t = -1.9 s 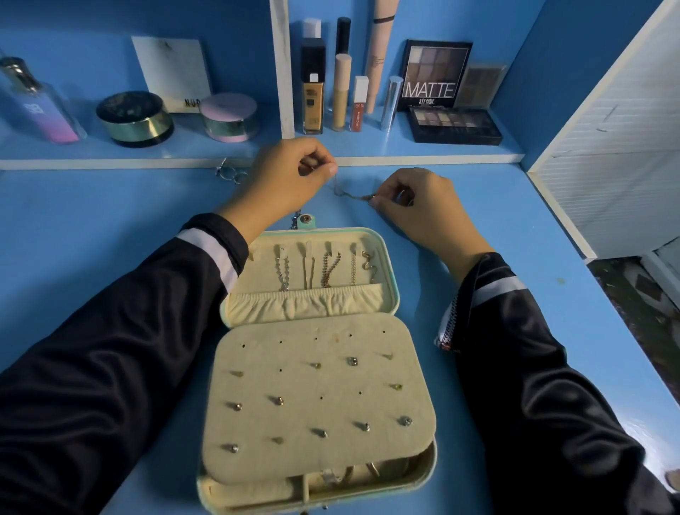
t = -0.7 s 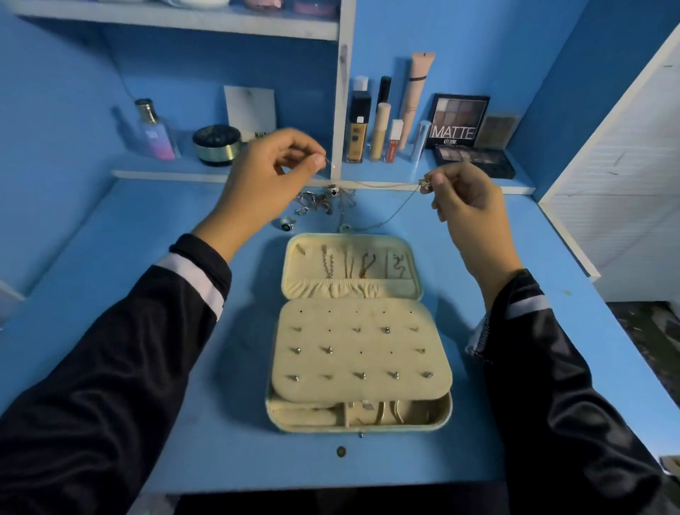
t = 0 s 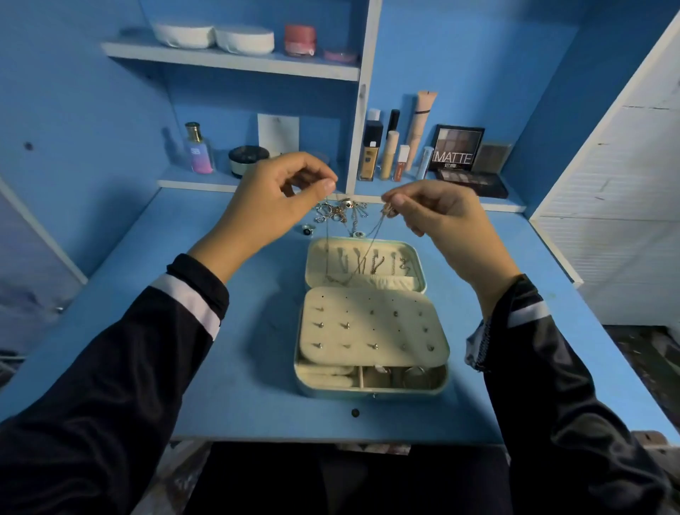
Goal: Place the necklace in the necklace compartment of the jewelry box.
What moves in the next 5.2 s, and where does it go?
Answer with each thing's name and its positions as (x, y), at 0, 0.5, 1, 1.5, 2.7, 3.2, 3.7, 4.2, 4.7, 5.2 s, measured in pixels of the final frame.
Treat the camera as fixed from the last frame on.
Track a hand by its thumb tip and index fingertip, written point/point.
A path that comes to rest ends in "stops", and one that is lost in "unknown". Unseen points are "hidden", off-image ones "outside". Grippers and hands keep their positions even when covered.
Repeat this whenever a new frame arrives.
gold chain necklace with pendant: (359, 260) (334, 263) (337, 268) (339, 266) (339, 273) stops
left hand: (329, 183)/(333, 180) (330, 212)/(337, 209) (326, 204)/(330, 199) (326, 207)/(330, 201) (315, 234)/(319, 237) (310, 233)/(318, 232) (319, 240)/(317, 241) (317, 248)/(319, 248) (323, 248)/(322, 248) (329, 252)/(331, 249)
right hand: (394, 198)/(385, 200) (345, 268)/(342, 268) (340, 230)/(343, 228) (332, 222)/(338, 218) (344, 243)/(336, 243) (342, 240)/(333, 243) (345, 243)/(335, 247) (348, 251)/(339, 248) (350, 272)/(346, 264) (350, 279)/(344, 267)

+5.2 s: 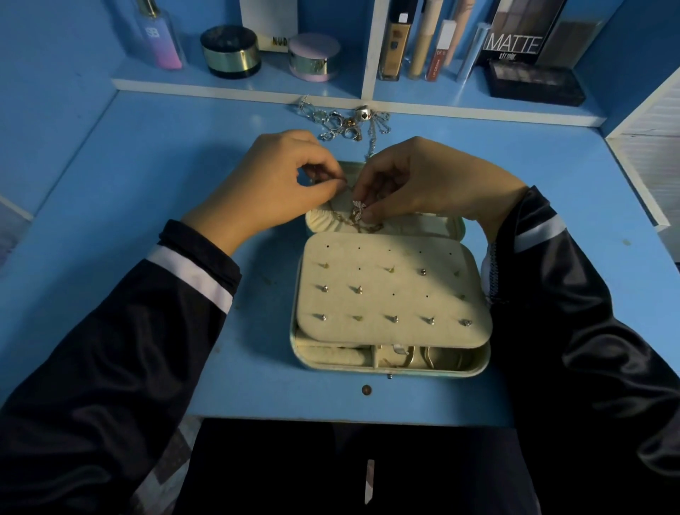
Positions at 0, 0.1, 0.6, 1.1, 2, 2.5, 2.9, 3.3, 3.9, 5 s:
gold chain necklace with pendant: (356, 211) (356, 209) (344, 184) (359, 129) (342, 191) (338, 202) (338, 205) (337, 207) (334, 206) hidden
left hand: (337, 183)/(340, 178) (337, 182)/(340, 179) (356, 158)/(368, 149) (343, 164)/(344, 162) (326, 195)/(333, 190) (323, 186)/(332, 185) (317, 189)/(329, 197) (320, 196)/(332, 203) (317, 205)/(335, 200) (334, 213)/(336, 211)
right hand: (364, 220)/(358, 205) (362, 214)/(359, 202) (374, 135)/(372, 133) (403, 87)/(405, 83) (359, 173)/(360, 161) (344, 197)/(335, 191) (350, 200)/(344, 197) (351, 201)/(341, 200) (348, 208)/(340, 205) (347, 214)/(341, 211)

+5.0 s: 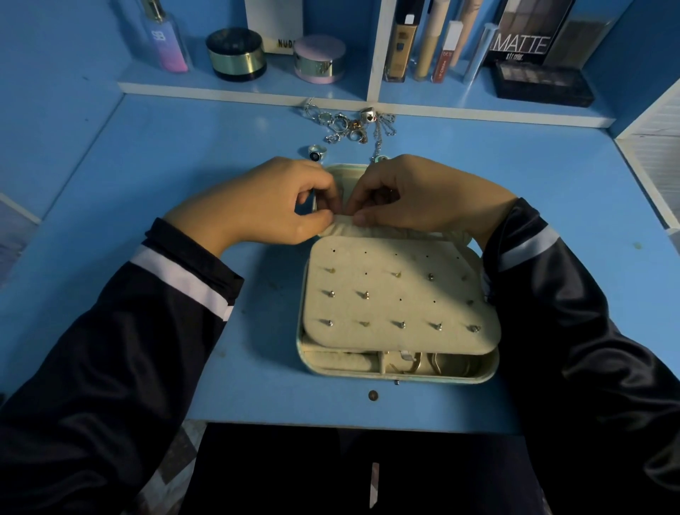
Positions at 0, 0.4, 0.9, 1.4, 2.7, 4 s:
silver chain necklace with openwork pendant: (385, 123) (385, 123) (385, 123) (385, 123) (388, 117) (408, 84)
left hand: (340, 217)/(342, 215) (339, 219)/(342, 214) (335, 215)/(335, 213) (340, 174)/(345, 175) (362, 119)/(372, 108) (384, 103)/(385, 99)
right hand: (353, 218)/(347, 215) (353, 217)/(346, 216) (355, 218)/(350, 217) (378, 172)/(370, 167) (402, 130)/(398, 126) (434, 49)/(427, 55)

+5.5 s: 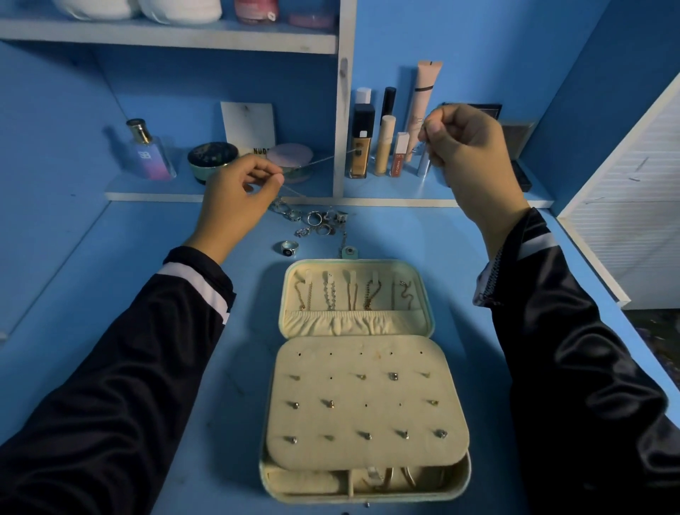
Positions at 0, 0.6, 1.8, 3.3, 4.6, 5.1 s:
silver chain necklace with openwork pendant: (345, 175) (357, 221) (336, 308) stops
left hand: (278, 177)/(280, 175) (295, 175)/(296, 170) (306, 292)/(313, 286) (308, 259)/(310, 257) (310, 267)/(323, 266) (314, 276)/(324, 276)
right hand: (433, 122)/(426, 130) (435, 130)/(428, 142) (352, 258)/(349, 259) (353, 269)/(344, 266) (362, 262)/(342, 265) (360, 274)/(340, 279)

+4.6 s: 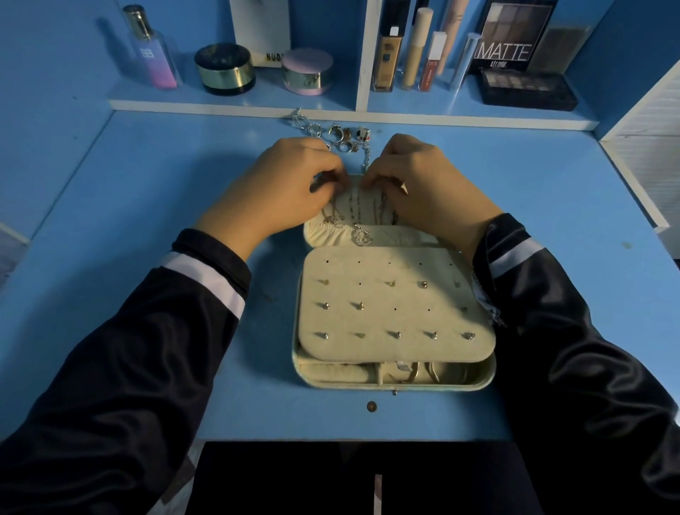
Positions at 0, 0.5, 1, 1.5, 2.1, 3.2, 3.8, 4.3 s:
silver chain necklace with openwork pendant: (358, 221) (359, 223) (359, 224) (358, 224) (358, 226) (361, 230) (362, 229) (359, 199)
left hand: (334, 182)/(347, 181) (338, 191)/(348, 192) (339, 198)/(356, 196) (339, 210)/(342, 205) (344, 207)/(343, 209) (354, 211)/(357, 212) (365, 230)/(364, 223) (357, 189)/(356, 181)
right hand: (388, 177)/(366, 182) (387, 189)/(366, 194) (377, 186)/(366, 183) (370, 213)/(366, 206) (374, 209)/(366, 210) (392, 206)/(379, 205) (380, 210)/(376, 209) (365, 194)/(369, 196)

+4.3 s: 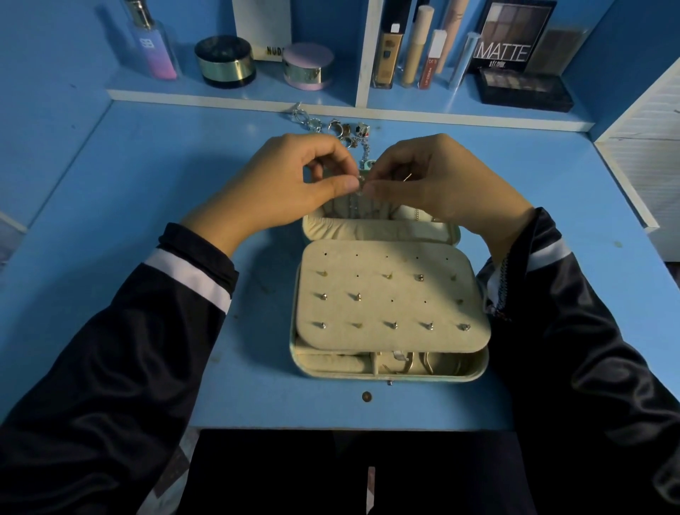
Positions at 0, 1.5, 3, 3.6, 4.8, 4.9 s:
silver chain necklace with openwork pendant: (358, 193) (354, 207) stops
left hand: (355, 184)/(355, 175) (344, 202)/(352, 197) (348, 214)/(349, 217) (351, 216)/(352, 214) (347, 214)/(345, 217) (349, 215)/(347, 217)
right hand: (363, 189)/(367, 191) (361, 205)/(366, 204) (363, 211)/(365, 211) (368, 214)/(359, 215) stops

